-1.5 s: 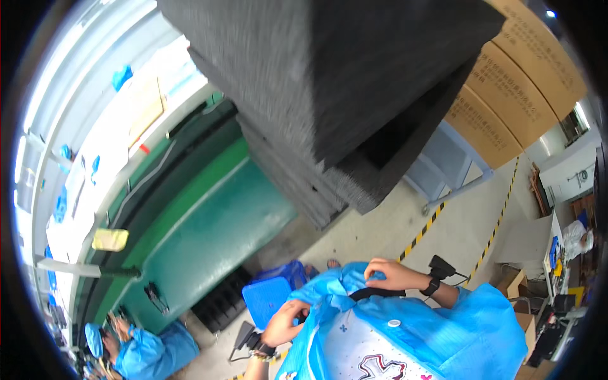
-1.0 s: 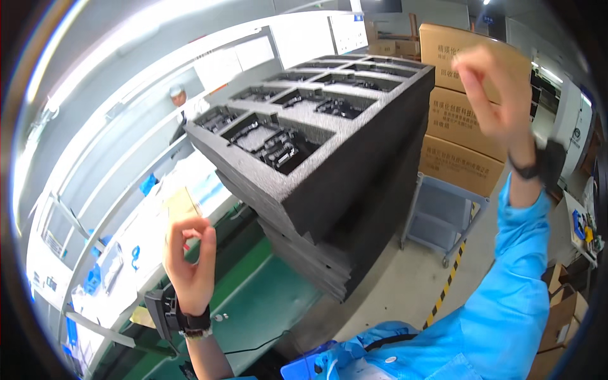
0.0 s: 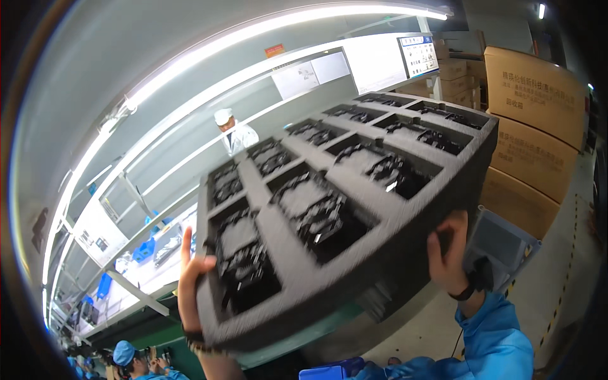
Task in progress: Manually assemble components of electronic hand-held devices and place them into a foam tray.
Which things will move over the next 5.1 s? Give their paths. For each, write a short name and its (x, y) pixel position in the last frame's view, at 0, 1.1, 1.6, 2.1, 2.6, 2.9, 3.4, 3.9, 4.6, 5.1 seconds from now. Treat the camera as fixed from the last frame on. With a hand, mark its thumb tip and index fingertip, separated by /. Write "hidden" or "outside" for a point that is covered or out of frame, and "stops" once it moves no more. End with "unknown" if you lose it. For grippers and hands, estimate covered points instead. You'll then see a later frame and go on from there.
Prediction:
dark gray ten-slot foam tray: (333, 180) outside outside outside (282, 327) (288, 316) (292, 322) (293, 313) (289, 318) (289, 318)
black plastic device housing: (242, 258) hidden outside outside (318, 296) (322, 282) (326, 288) (323, 285) stops
black plastic device housing: (451, 116) (163, 330) (213, 355) (227, 346) (237, 304) (241, 305) (245, 313) stops
right hand: (433, 234)/(438, 227) outside outside/(256, 370) (293, 347)/(286, 337) (348, 300)/(342, 299) (338, 316)/(343, 298) (348, 315)/(354, 304) (360, 308)/(360, 304) (372, 369)/(371, 370) outside

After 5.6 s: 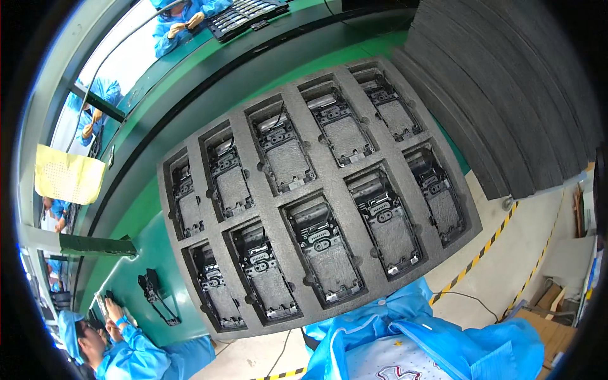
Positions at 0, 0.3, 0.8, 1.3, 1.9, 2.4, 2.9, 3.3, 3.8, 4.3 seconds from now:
black plastic device housing: (389, 104) (389, 104) (389, 104) (382, 98) (364, 95) (345, 97) (365, 96) (365, 65) (242, 114) (247, 109)
black plastic device housing: (185, 197) (185, 197) (185, 197) (181, 204) (183, 225) (184, 218) (189, 215) (187, 224) (189, 220) (183, 146)
left hand: (318, 347)/(314, 341) (324, 351)/(319, 343) (241, 345)/(249, 343) (198, 265)/(171, 247) (208, 279)/(180, 268) (183, 230)/(159, 222) (180, 224)/(165, 229) (154, 222)/(142, 212) (169, 216)/(168, 215) (191, 151)/(191, 128)
right hand: (416, 302)/(412, 304) (423, 304)/(419, 307) (481, 228)/(478, 230) (442, 117)/(439, 106) (385, 99)/(391, 89) (372, 91)/(369, 84) (375, 76)/(373, 74) (380, 51)/(372, 47) (239, 110)/(225, 101) (250, 108)/(240, 93)

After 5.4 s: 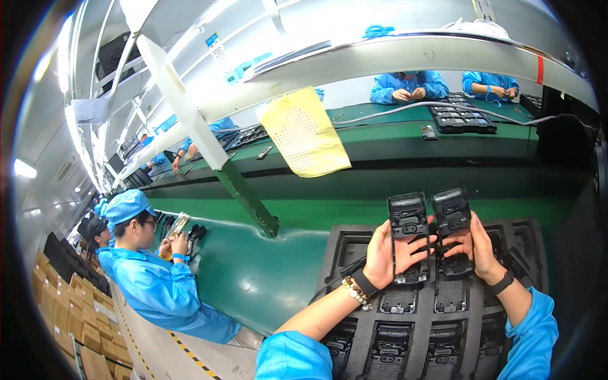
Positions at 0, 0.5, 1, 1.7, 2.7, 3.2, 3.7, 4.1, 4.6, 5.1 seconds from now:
black plastic device housing: (453, 226) (444, 215) (446, 229) (445, 230) (436, 239) (457, 209) (451, 211) (450, 218) (443, 229) (443, 229)
left hand: (390, 218)/(423, 211) (386, 221)/(417, 214) (423, 244)/(406, 211) (411, 246)/(406, 217) (414, 239)/(411, 229) (401, 235)/(415, 229) (402, 235)/(415, 229) (410, 238)/(408, 221) (416, 243)/(412, 225) (398, 237)/(412, 225)
right hand: (477, 213)/(454, 211) (464, 217)/(447, 212) (446, 244)/(448, 210) (434, 260)/(452, 209) (437, 248)/(437, 223) (455, 236)/(482, 198) (458, 235)/(471, 201) (445, 245)/(474, 198) (437, 246)/(457, 211) (431, 254)/(462, 212)

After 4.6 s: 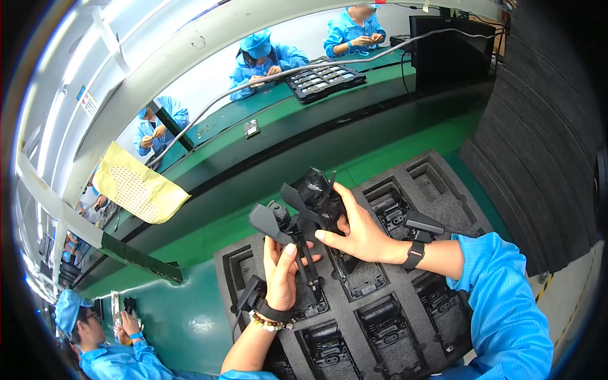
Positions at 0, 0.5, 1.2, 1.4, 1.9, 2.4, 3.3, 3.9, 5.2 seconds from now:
black plastic device housing: (321, 214) (320, 215) (304, 225) (303, 226) (301, 227) (335, 214) (322, 199) stops
black plastic device housing: (288, 242) (279, 246) (264, 248) (263, 247) (266, 245) (278, 240) (270, 219) (281, 228) (274, 230)
left hand: (293, 244)/(287, 223) (266, 250)/(283, 225) (243, 256)/(262, 234) (242, 255)/(261, 236) (243, 254)/(266, 233) (265, 237)/(289, 217) (259, 225)/(265, 214) (253, 224)/(287, 209) (247, 226)/(283, 208)
right hand: (319, 237)/(333, 187) (316, 248)/(337, 186) (326, 253)/(318, 203) (326, 256)/(317, 206) (331, 257)/(318, 216) (350, 204)/(339, 192) (340, 188)/(322, 195) stops

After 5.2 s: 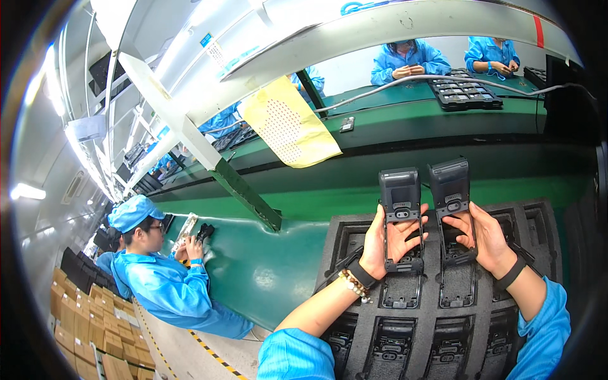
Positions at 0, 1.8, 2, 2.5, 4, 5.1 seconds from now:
black plastic device housing: (453, 207) (446, 214) (449, 203) (437, 192) (444, 210) (454, 203)
left hand: (380, 202)/(416, 199) (382, 205)/(411, 197) (383, 201)/(410, 192) (387, 198)/(413, 190) (380, 207)/(409, 200) (394, 201)/(423, 196)
right hand: (474, 200)/(454, 202) (465, 207)/(452, 210) (467, 201)/(454, 204) (454, 193)/(442, 201) (462, 207)/(451, 210) (472, 203)/(462, 207)

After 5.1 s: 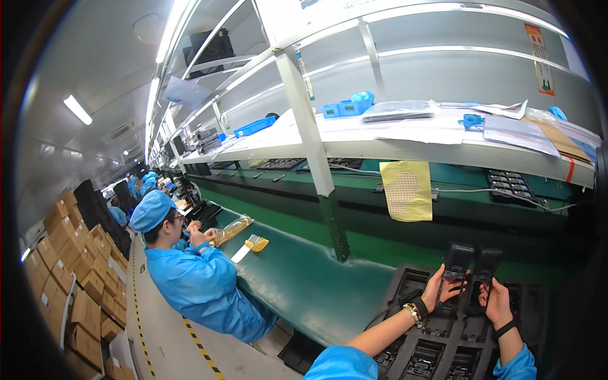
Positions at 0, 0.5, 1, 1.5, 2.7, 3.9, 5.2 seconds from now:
black plastic device housing: (483, 275) (490, 275) (483, 279) (482, 279) (509, 259) (548, 273) (548, 273)
black plastic device housing: (455, 271) (458, 271) (455, 275) (452, 275) (418, 247) (472, 262) (472, 262)
left hand: (444, 264)/(464, 265) (446, 265)/(466, 268) (436, 269)/(458, 270) (436, 267)/(456, 267) (408, 238)/(407, 231) (517, 362)/(519, 352) (517, 348)/(510, 351)
right hand: (495, 278)/(487, 280) (497, 282)/(488, 284) (491, 284)/(484, 284) (489, 284)/(481, 284) (511, 260)/(508, 261) (569, 244)/(571, 240) (552, 247)/(551, 250)

